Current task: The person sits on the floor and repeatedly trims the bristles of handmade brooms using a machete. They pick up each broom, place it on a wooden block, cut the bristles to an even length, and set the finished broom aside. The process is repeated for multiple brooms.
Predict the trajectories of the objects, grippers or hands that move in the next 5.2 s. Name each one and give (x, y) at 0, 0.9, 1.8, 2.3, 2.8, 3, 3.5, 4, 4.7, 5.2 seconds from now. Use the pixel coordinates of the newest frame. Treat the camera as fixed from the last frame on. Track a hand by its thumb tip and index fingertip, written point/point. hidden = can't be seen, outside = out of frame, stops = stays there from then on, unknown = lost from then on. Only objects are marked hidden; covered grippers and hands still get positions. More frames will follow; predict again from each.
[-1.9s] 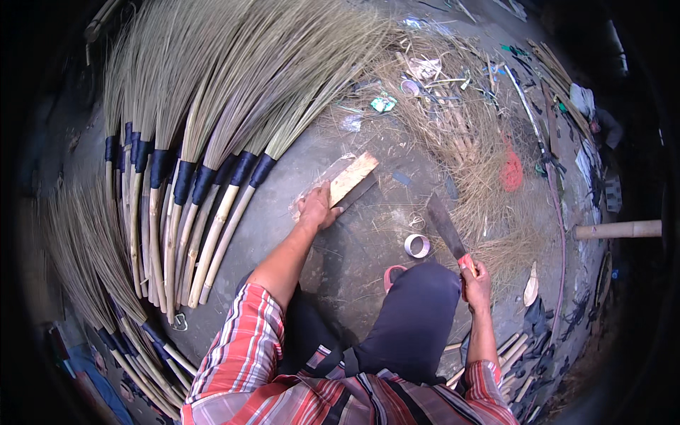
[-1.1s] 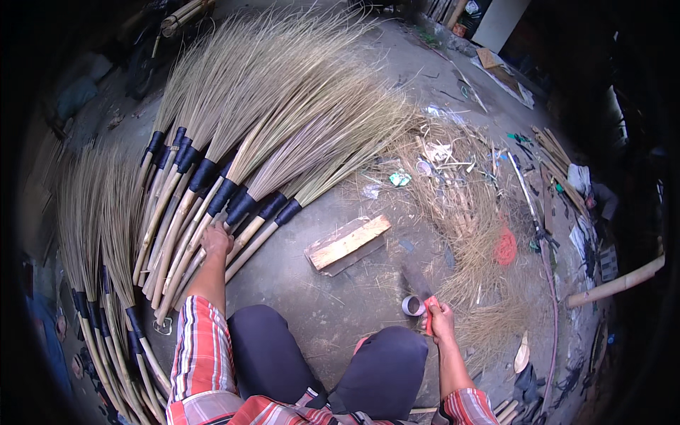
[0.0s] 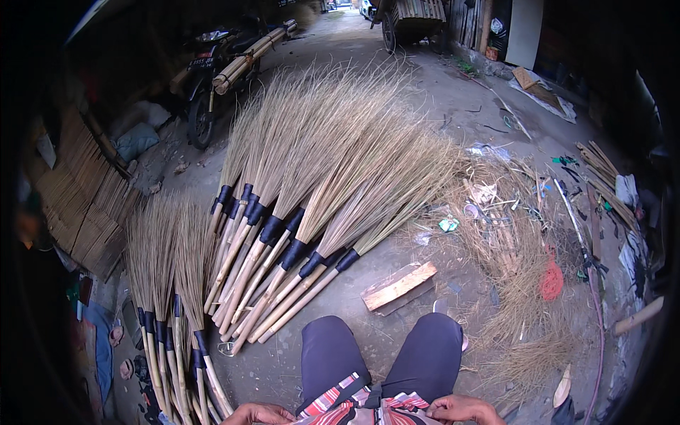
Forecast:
left hand: (289, 422)/outside outside outside outside outside outside outside outside/(318, 423) (315, 397)/(323, 398) (298, 289)/(287, 284)
right hand: (430, 413)/(427, 416) outside outside (435, 424)/(425, 420) outside/(426, 421) (428, 421)/(415, 421) (406, 413)/(397, 413) (402, 411)/(393, 409) (417, 413)/(404, 412) (427, 367)/(419, 363)

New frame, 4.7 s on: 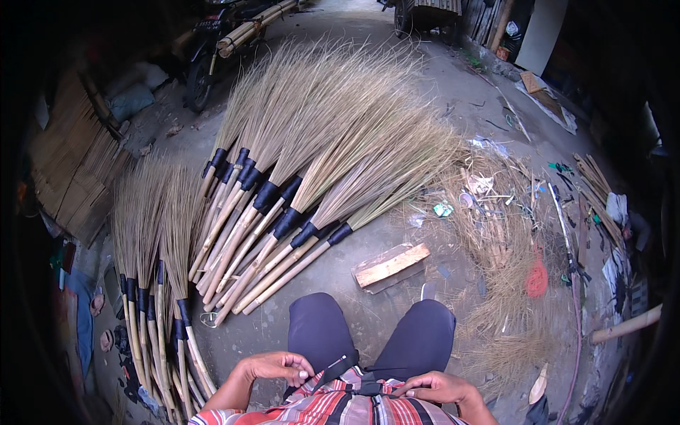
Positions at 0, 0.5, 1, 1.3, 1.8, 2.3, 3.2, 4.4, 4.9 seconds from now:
machete with orange handle: (427, 292) (427, 292) (427, 292) (427, 292) (427, 292) (427, 292) (426, 312) (400, 283) (411, 281)
straw broom with black binding: (301, 202) (301, 203) (319, 206) (391, 255) (393, 252) (352, 280) (288, 297) (281, 304) (278, 303)
left hand: (305, 374)/(312, 375) (289, 260)/(277, 254) (305, 252)/(299, 240) (343, 304)/(342, 278) (415, 255)/(396, 218) (368, 292)/(368, 281) (367, 280)/(350, 284) stops
right hand: (408, 395)/(394, 393) (421, 347)/(412, 344) (450, 325)/(445, 318) (437, 251)/(426, 240) (353, 264)/(357, 247) (425, 242)/(414, 239) (420, 326)/(420, 329) (406, 303)/(407, 308) (404, 304)/(405, 307)

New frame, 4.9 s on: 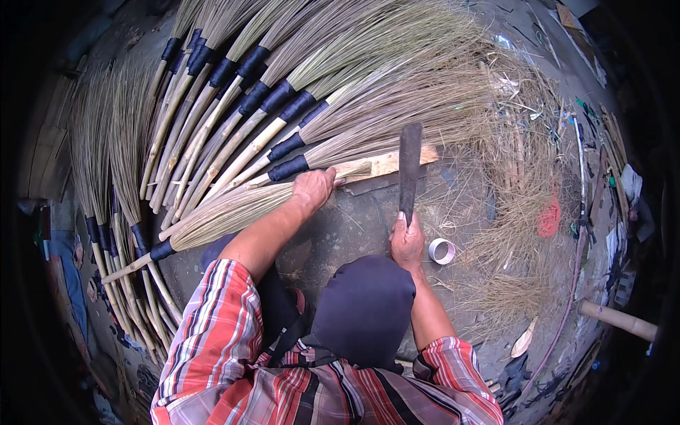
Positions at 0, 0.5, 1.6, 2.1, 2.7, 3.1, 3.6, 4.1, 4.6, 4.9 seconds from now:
machete with orange handle: (408, 186) (391, 198) (391, 212) stops
straw broom with black binding: (236, 210) (216, 210) (66, 198) (95, 195) (95, 195) (175, 284) (161, 278) (56, 269) (67, 248) (67, 248)
straw broom with black binding: (319, 156) (319, 156) (319, 156) (318, 148) (389, 148) (427, 158) (425, 152) (407, 146) (314, 183) (330, 158)
left hand: (343, 181)/(327, 178) (336, 183)/(322, 166) (84, 190)/(63, 184) (248, 187)/(239, 177) (224, 224)/(220, 206) (150, 277)/(142, 256) (156, 286)/(145, 271) (82, 187)/(57, 192) (408, 138)/(385, 101) (387, 135)/(362, 120)
right hand: (396, 217)/(397, 220) (368, 187)/(374, 177) (465, 147)/(439, 141) (450, 237)/(434, 234) (454, 121)/(427, 106) (462, 137)/(433, 119) (441, 129)/(413, 114) (430, 121)/(403, 107) (350, 150)/(346, 127) (323, 166)/(313, 146)

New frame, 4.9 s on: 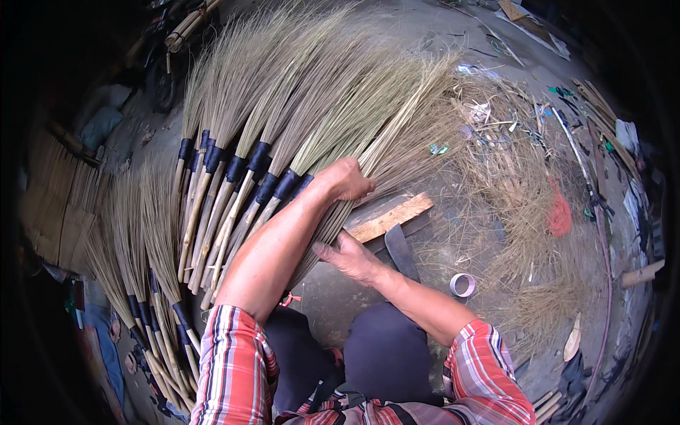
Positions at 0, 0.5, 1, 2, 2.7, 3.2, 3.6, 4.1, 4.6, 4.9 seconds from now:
machete with orange handle: (404, 260) (406, 265) (407, 268) (423, 216) (391, 231) (409, 231) (386, 246) (393, 241) (405, 259) (405, 259)
straw broom with black binding: (329, 225) (267, 267) (260, 278) (262, 284) (259, 287) (262, 287) (263, 287) (260, 289) (244, 288) (249, 286)
left hand: (373, 196)/(353, 190) (350, 248)/(342, 238) (360, 236)/(346, 238) (359, 240)/(345, 243) (355, 241)/(345, 243) (356, 239)/(345, 241) (356, 238)/(346, 240) (358, 245)/(346, 244) (283, 254)/(248, 213) (236, 312)/(227, 290)
right hand: (325, 232)/(318, 219) (386, 203)/(366, 206) (409, 287)/(416, 288) (404, 251)/(406, 253) (395, 258)/(399, 261) (398, 261)/(401, 260) (397, 263)/(399, 267) (400, 256)/(408, 256) (376, 206)/(366, 208) (416, 166)/(403, 168)

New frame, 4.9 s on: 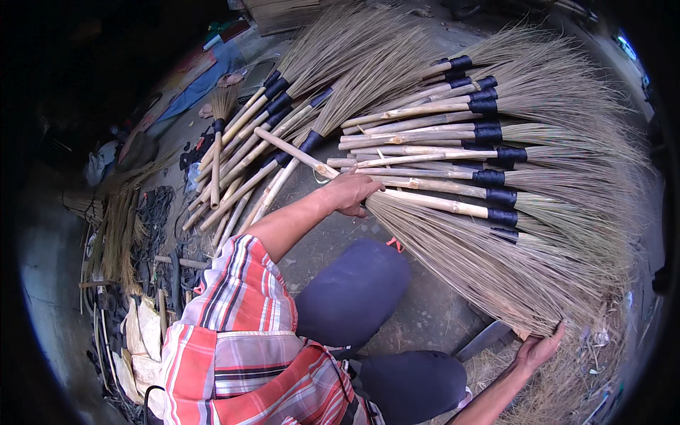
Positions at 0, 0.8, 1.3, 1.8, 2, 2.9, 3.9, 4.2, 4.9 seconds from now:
machete with orange handle: (478, 343) (478, 343) (478, 343) (478, 343) (478, 343) (468, 340) (515, 323) (490, 317) (517, 347)
straw broom with black binding: (494, 250) (494, 250) (527, 236) (498, 293) (506, 282) (405, 225) (384, 220) (386, 220) (393, 224)
left hand: (361, 210)/(378, 190) (425, 202)/(428, 185) (437, 209)/(434, 198) (475, 289)/(479, 251) (555, 311)/(550, 280) (485, 295)/(477, 282) (480, 294)/(469, 280) (481, 295)/(471, 282) (485, 298)/(477, 286)
right hand: (567, 324)/(560, 310) (498, 388)/(492, 380) (497, 376)/(492, 366) (553, 311)/(543, 292) (511, 288)/(524, 266) (468, 338)/(479, 345) (494, 341)/(491, 342) (481, 332)/(479, 336) (490, 345)/(483, 347)

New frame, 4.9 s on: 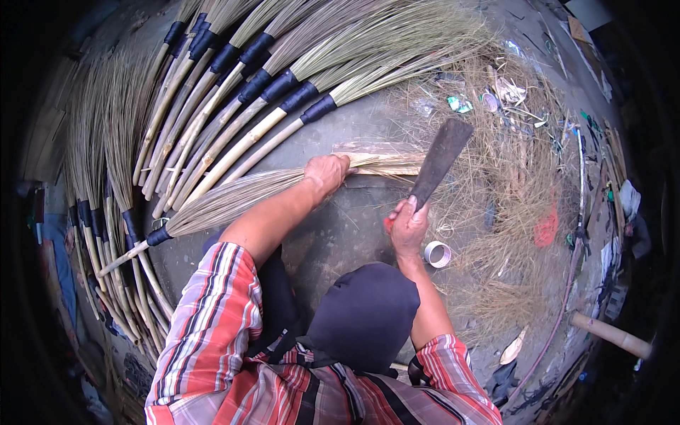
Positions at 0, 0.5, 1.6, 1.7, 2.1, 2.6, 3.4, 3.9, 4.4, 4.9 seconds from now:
machete with orange handle: (431, 175) (381, 188) (381, 189) (391, 184) (383, 192) (385, 203) stops
straw broom with black binding: (225, 204) (226, 204) (225, 204) (225, 204) (211, 206) (186, 214) hidden hidden hidden hidden
greenish straw broom with black binding: (344, 95) (344, 95) (344, 95) (344, 95) (344, 95) (344, 95) (344, 95) (354, 89) (389, 136) (347, 131)
left hand: (354, 170)/(339, 168) (355, 171)/(339, 168) (353, 168)/(339, 165) (353, 168)/(339, 165) (353, 178)/(338, 165) (175, 231)/(163, 193) (189, 157)/(183, 155) (244, 186)/(238, 180) (222, 239)/(212, 209) (445, 131)/(417, 114)
right hand: (400, 201)/(398, 207) (381, 208)/(383, 211) (381, 210)/(384, 213) (384, 210)/(385, 214) (372, 190)/(385, 178) (386, 140)/(379, 130) (452, 211)/(446, 208) (428, 233)/(422, 227) (488, 125)/(453, 99) (305, 190)/(313, 135)

